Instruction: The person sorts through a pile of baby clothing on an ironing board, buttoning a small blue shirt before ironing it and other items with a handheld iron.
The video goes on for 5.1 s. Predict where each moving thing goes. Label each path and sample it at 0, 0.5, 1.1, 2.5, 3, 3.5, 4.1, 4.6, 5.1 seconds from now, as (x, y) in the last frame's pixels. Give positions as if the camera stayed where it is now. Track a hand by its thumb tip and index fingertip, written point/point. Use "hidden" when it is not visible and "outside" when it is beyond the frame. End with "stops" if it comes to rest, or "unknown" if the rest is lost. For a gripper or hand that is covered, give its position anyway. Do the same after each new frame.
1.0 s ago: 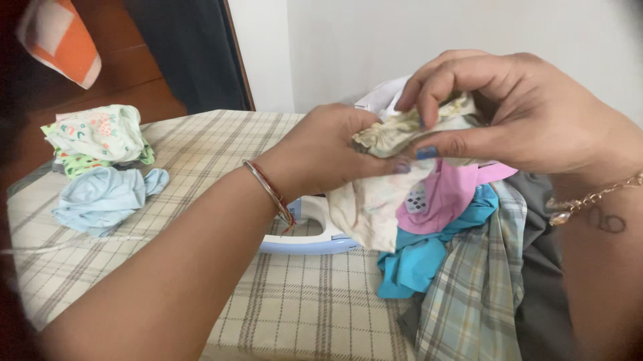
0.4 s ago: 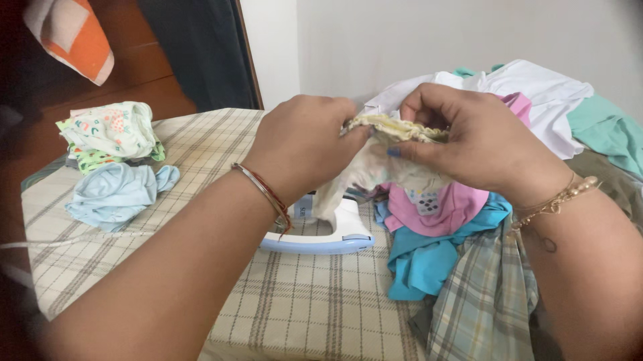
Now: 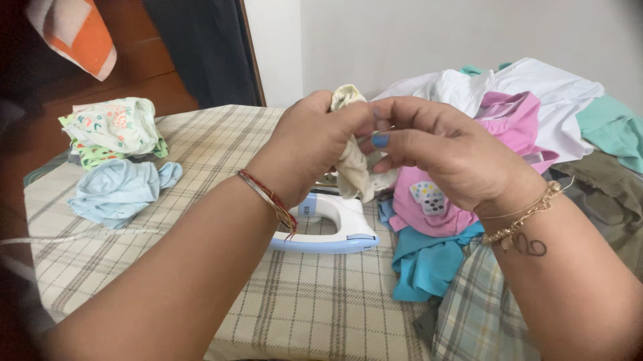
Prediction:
cream baby underpants: (354, 150) (219, 101) (120, 183) (111, 178) stops
pink baby overalls: (457, 180) (457, 180) (457, 180) (497, 110) (400, 56) (289, 19) (239, 173) (228, 170) (239, 167)
white garment: (537, 95) (537, 95) (537, 95) (537, 95) (537, 95) (537, 95) (537, 95) (376, 157) (451, 141)
left hand: (358, 106)/(362, 119) (216, 69)/(220, 67) (91, 191)/(79, 188) (352, 101)/(387, 151) outside (182, 19)/(200, 27) (205, 167)/(189, 176) (235, 150)/(213, 163) (237, 157)/(223, 168)
right hand: (381, 143)/(359, 123) (280, 134)/(287, 96) (250, 171)/(243, 139) (512, 47)/(485, 54) (384, 33)/(375, 43) (318, 53)/(317, 62) (381, 141)/(366, 124) (417, 143)/(413, 136) (515, 106)/(503, 83)

